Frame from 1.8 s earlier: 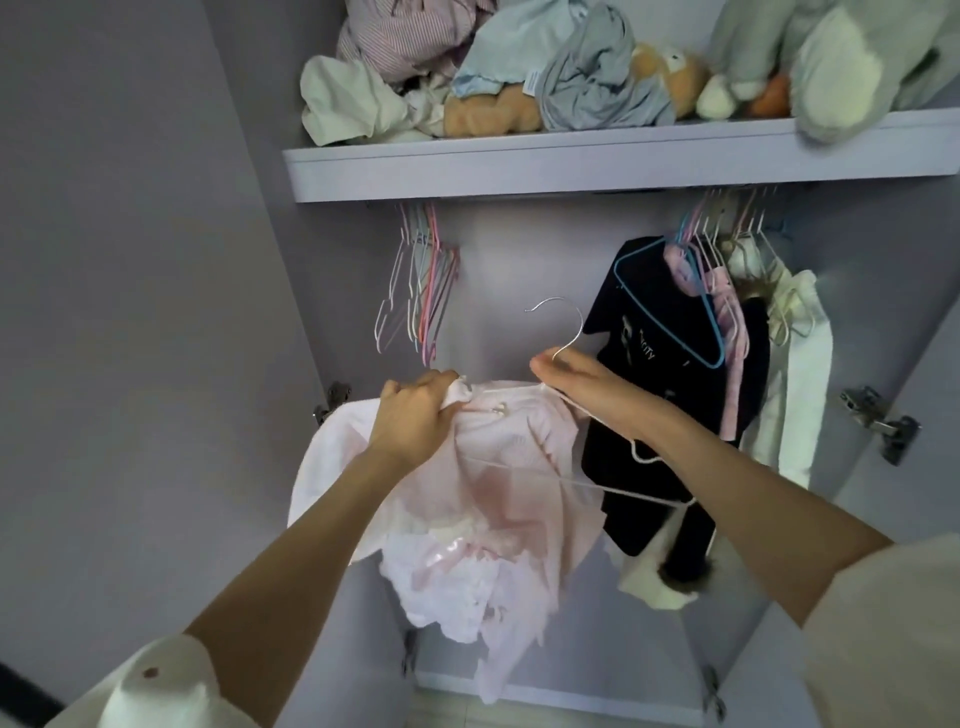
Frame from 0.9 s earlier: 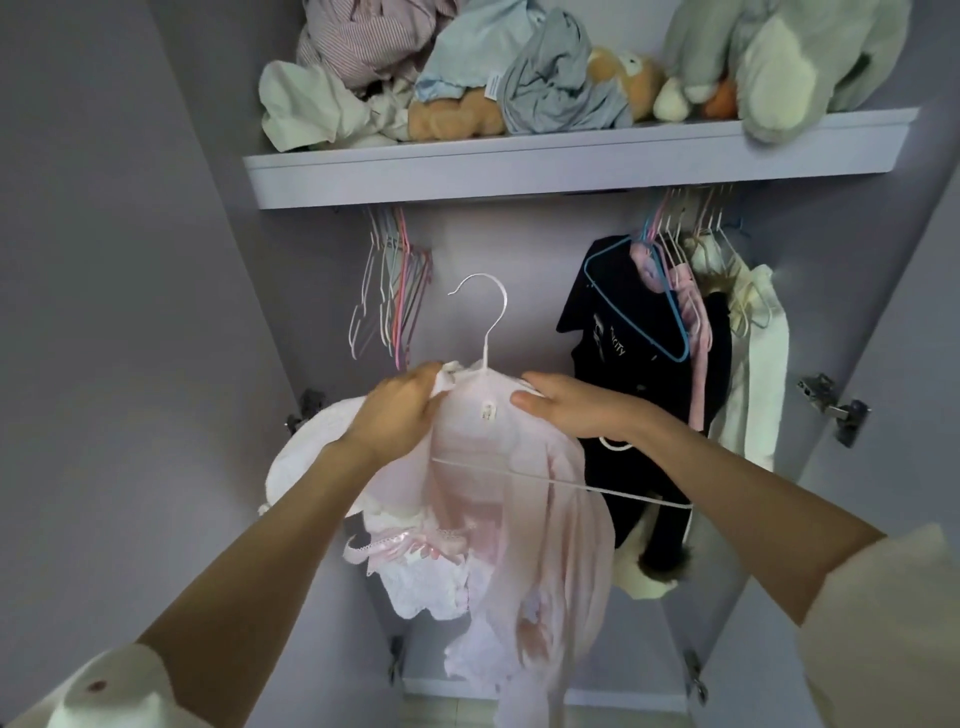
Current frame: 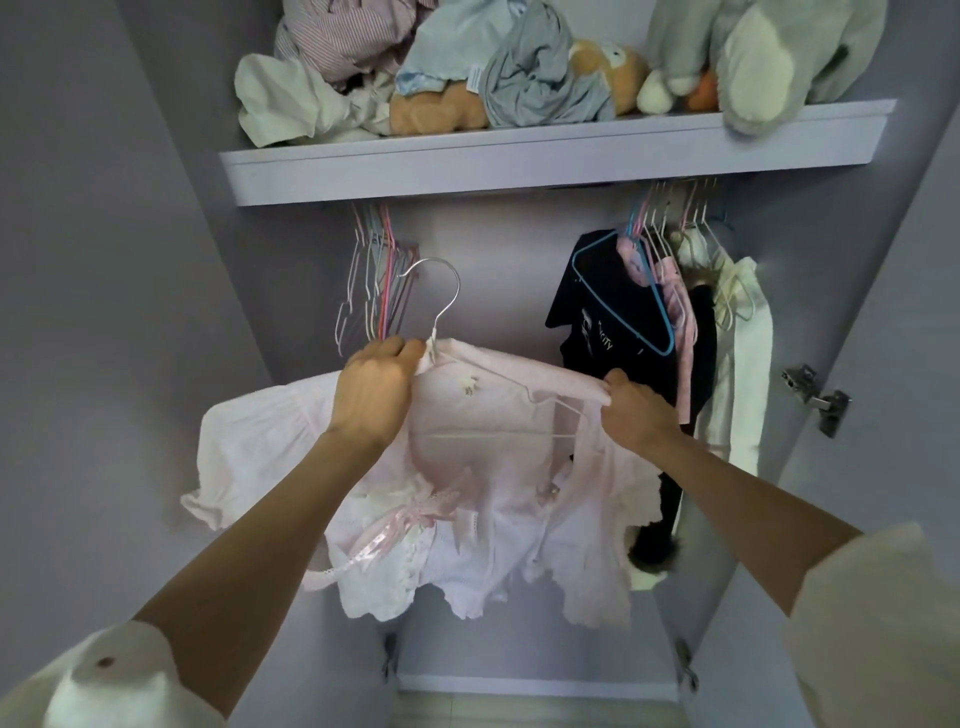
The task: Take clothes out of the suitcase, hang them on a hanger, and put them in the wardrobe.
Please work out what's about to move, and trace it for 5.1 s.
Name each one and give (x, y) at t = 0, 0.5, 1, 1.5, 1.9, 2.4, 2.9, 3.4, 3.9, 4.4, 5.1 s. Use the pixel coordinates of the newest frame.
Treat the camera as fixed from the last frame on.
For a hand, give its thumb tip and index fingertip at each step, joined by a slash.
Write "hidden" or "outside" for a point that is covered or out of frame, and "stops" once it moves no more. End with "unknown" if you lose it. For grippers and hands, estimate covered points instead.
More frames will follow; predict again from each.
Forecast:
pale pink blouse with ribbon: (442, 473) (446, 475) (470, 471) (479, 505) (557, 516) (593, 389) (601, 353) (613, 351) (609, 355) stops
white wire hanger: (438, 378) (414, 366) (431, 386) (455, 401) (512, 400) (560, 257) (612, 243) (619, 228) (618, 242) (613, 234) (613, 234)
left hand: (372, 412)/(400, 378) (377, 364)/(390, 363) (402, 341)/(406, 372) (403, 380)/(402, 376) (456, 376)/(450, 353) (490, 254)/(500, 198) (527, 223)/(522, 154) (533, 214)/(528, 147) (540, 216)/(526, 149) (530, 263)/(522, 200) (446, 725)/(421, 658)
right hand: (609, 408)/(611, 389) (517, 433)/(513, 437) (554, 380)/(571, 402) (559, 423)/(584, 441) (588, 421)/(605, 451) (604, 295)/(615, 312) (641, 288)/(645, 290) (647, 272)/(649, 276) (641, 272)/(649, 270) (629, 318)/(640, 290) (518, 694)/(506, 670)

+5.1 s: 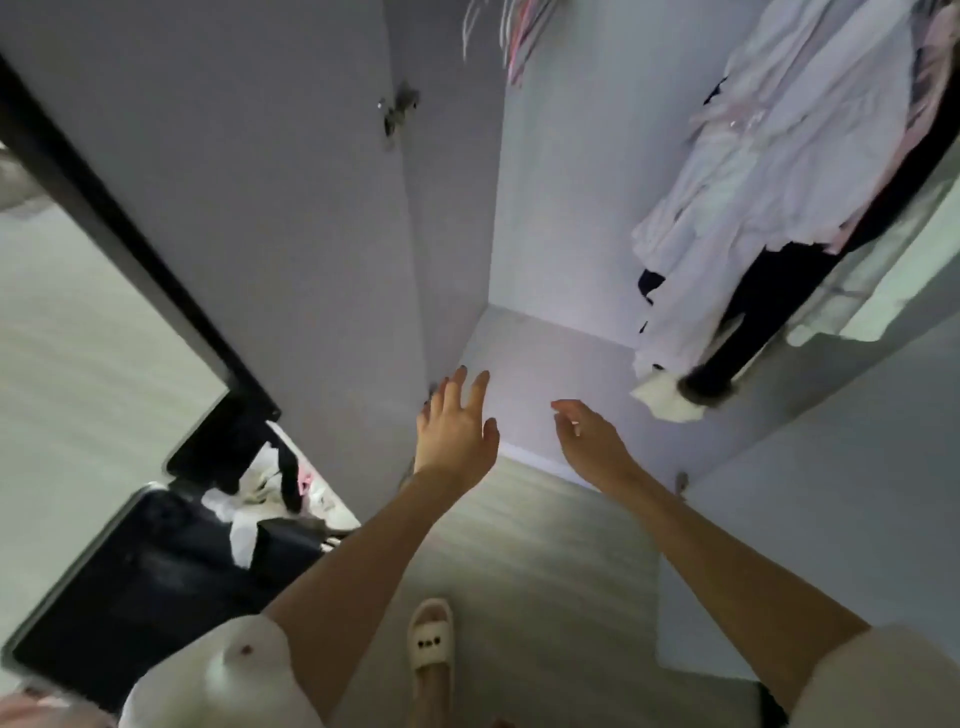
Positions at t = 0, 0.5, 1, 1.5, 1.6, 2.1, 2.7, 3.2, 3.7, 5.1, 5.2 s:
white ruffled garment: hidden (347, 433) (347, 433) (347, 433) (343, 434) (282, 451) (127, 472) (292, 518) (506, 364) (443, 194) (443, 190)
pink hanger: (522, 33) (522, 33) (522, 33) (522, 33) (522, 33) (522, 33) (522, 33) (522, 33) (522, 33) (541, 10) outside
left hand: (491, 413)/(481, 362) (222, 578)/(212, 553) (141, 537)/(135, 526) (280, 533)/(274, 515) (287, 540)/(283, 523) (220, 525)/(216, 512) (124, 516)/(67, 445) (252, 482)/(270, 476) (521, 234)/(515, 253) (424, 28)/(427, 13) (425, 25)/(428, 11)
right hand: (558, 416)/(550, 401) (327, 559)/(327, 554) (235, 506)/(240, 502) (311, 500)/(303, 472) (323, 493)/(320, 475) (260, 459)/(262, 459) (73, 448)/(53, 449) (213, 424)/(233, 445) (634, 141)/(618, 167) (504, 47)/(499, 45) (519, 41)/(515, 43)

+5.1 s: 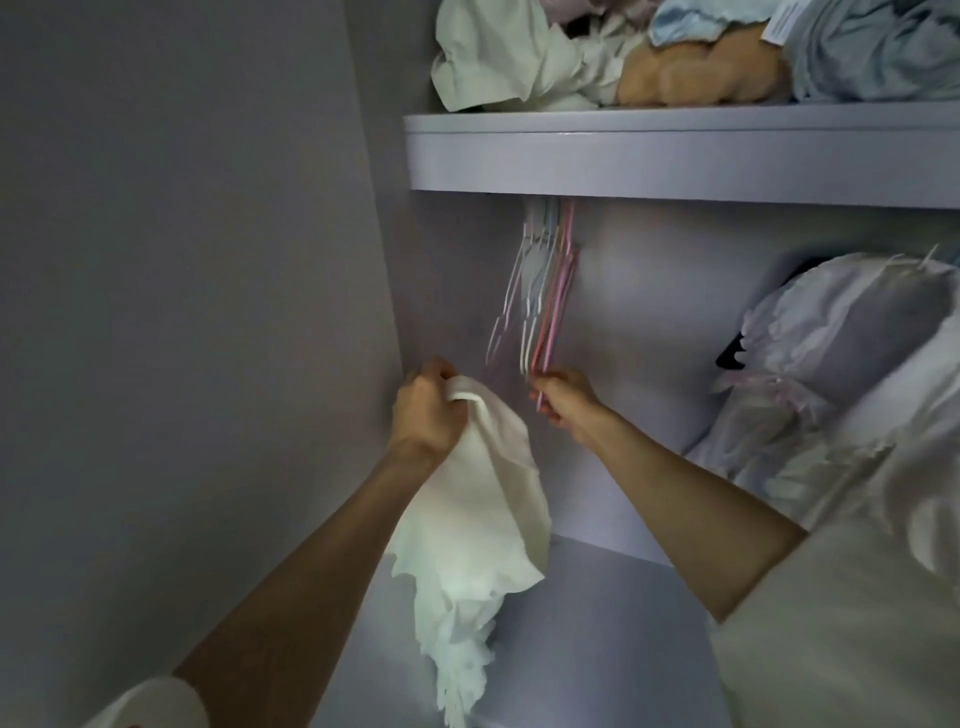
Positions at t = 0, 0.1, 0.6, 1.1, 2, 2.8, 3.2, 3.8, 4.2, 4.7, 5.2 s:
white ruffled garment: (473, 518) (472, 512) (529, 532) (616, 559) (642, 521) (597, 565) (626, 531) (659, 594) (652, 585) (638, 553) (684, 517)
pink hanger: (558, 315) (566, 304) (666, 318) (717, 477) (693, 505) (650, 478) (661, 464) (679, 455) (659, 483) (680, 458) (722, 444)
left hand: (449, 397)/(452, 375) (450, 394)/(453, 373) (526, 400)/(533, 402) (622, 431)/(635, 428) (633, 375)/(672, 392) (665, 487)/(667, 480) (674, 493)/(591, 468) (691, 459)/(716, 476) (706, 489)/(718, 481) (672, 452)/(608, 414) (694, 477)/(679, 480)
right hand: (532, 378)/(527, 381) (546, 368)/(544, 379) (666, 430)/(654, 430) (732, 563)/(746, 584) (746, 555)/(716, 541) (772, 554)/(733, 540) (781, 539)/(744, 523) (791, 539)/(853, 600) (740, 534)/(732, 520) (762, 507)/(806, 532) (784, 488)/(835, 507)

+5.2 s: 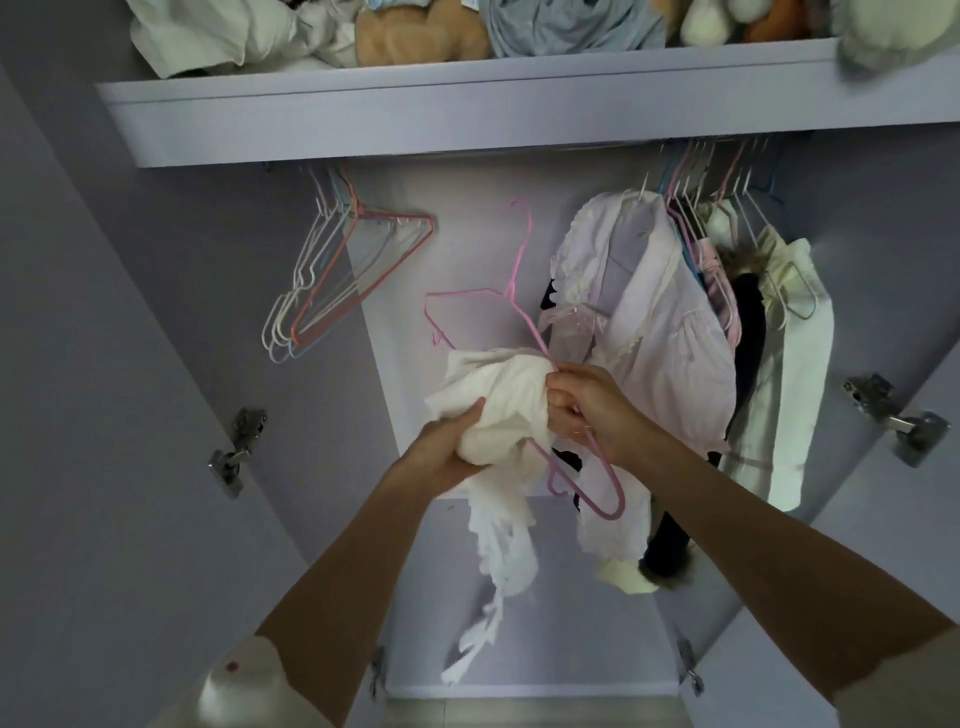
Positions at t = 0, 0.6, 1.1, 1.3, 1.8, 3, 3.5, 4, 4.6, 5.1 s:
white ruffled garment: (495, 435) (470, 438) (492, 445) (476, 463) (493, 450) (479, 428) (485, 434) (502, 443) (512, 447) (530, 444)
pink hanger: (522, 368) (549, 429) (519, 375) (516, 379) (512, 372) (546, 403) (554, 348) (546, 331) (540, 331) (545, 339)
left hand: (490, 399)/(490, 407) (491, 309)/(494, 285) (473, 361)/(481, 340) (496, 399)/(505, 385) (503, 425)/(448, 388) (400, 341)/(424, 336) (423, 417)/(433, 413) (461, 415)/(457, 396) (519, 384)/(530, 352) (473, 332)/(477, 298)
right hand: (548, 387)/(572, 390) (551, 400)/(533, 399) (541, 366)/(516, 356) (545, 365)/(519, 355) (550, 368)/(523, 351) (559, 392)/(541, 382) (582, 344)/(563, 324) (578, 320)/(554, 316) (574, 319)/(550, 317) (568, 334)/(557, 342)

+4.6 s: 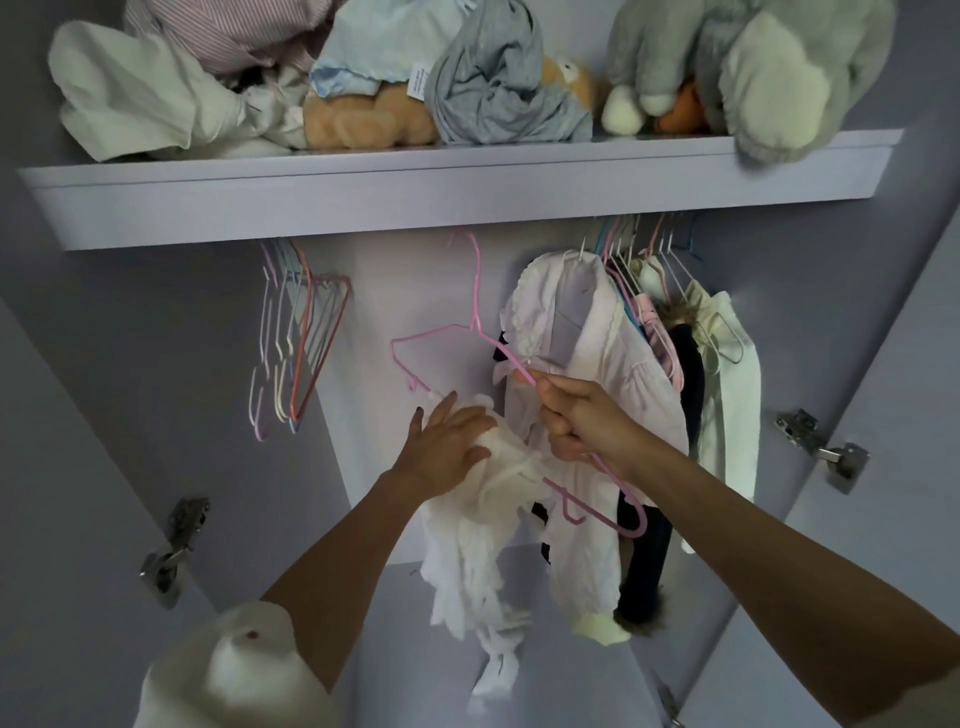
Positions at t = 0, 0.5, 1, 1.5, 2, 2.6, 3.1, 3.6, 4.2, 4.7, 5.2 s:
white ruffled garment: (477, 503) (495, 498) (511, 431) (521, 400) (532, 403) (531, 377) stops
pink hanger: (507, 398) (512, 402) (536, 344) (569, 327) (579, 315) (572, 322) stops
left hand: (485, 444)/(493, 411) (435, 396)/(437, 361) (413, 309)/(425, 244) (443, 264)/(460, 184) (441, 277)/(455, 188) (430, 545)/(422, 473) outside unknown
right hand: (537, 380)/(513, 380) (530, 393)/(521, 402) (544, 338)/(536, 336) (578, 311)/(566, 315) (598, 331)/(603, 325) (551, 553)/(538, 516) outside outside outside outside outside

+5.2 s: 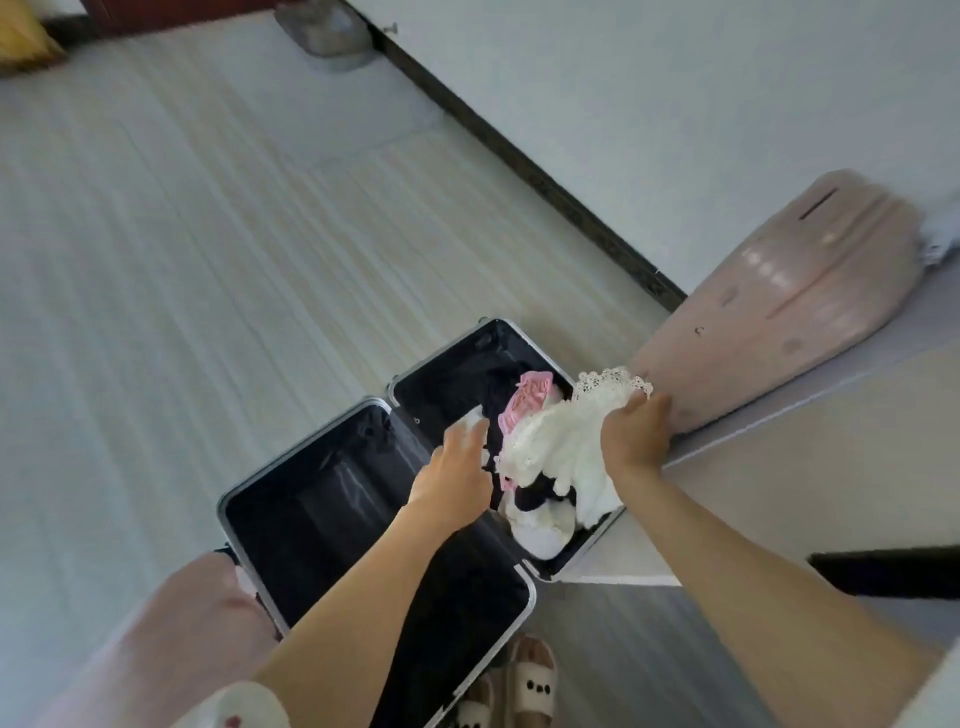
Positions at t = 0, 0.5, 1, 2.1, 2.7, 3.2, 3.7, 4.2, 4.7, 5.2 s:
cream lace-trimmed knit top: (573, 438) (680, 708) outside outside outside outside outside outside outside outside
left hand: (483, 467)/(484, 412) (636, 565)/(602, 445) outside unknown
right hand: (643, 394)/(645, 392) (917, 492)/outside unknown

